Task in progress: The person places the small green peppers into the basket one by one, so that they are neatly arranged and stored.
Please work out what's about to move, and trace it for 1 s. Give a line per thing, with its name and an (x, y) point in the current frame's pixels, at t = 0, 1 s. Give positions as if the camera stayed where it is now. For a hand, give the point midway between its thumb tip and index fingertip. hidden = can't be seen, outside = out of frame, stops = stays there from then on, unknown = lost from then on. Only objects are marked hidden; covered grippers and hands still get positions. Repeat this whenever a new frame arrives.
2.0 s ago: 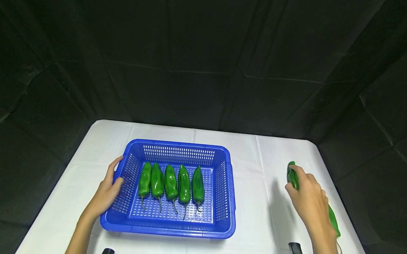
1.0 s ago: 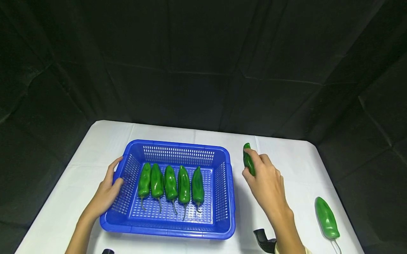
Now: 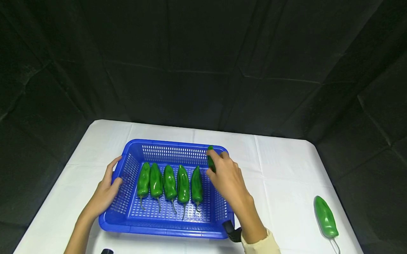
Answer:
right hand: (214, 159) (206, 174)

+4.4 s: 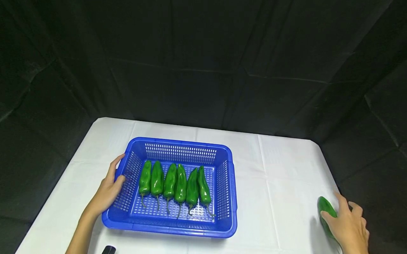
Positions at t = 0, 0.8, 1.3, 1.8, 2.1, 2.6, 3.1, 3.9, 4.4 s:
small green pepper: (328, 218) (328, 215) (327, 215) (325, 209) (320, 198) (312, 183) (294, 171) (256, 153) (241, 153)
right hand: (331, 199) (328, 209) (328, 209) (324, 202) (320, 192) (312, 179) (294, 167) (257, 151) (243, 150)

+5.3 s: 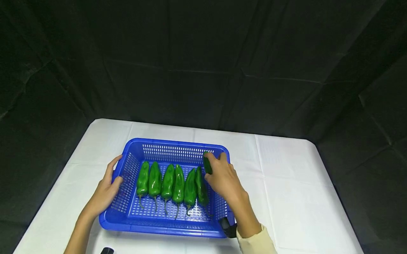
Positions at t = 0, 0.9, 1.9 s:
small green pepper: (209, 167) hidden (210, 192)
right hand: (213, 162) (209, 175) (210, 173)

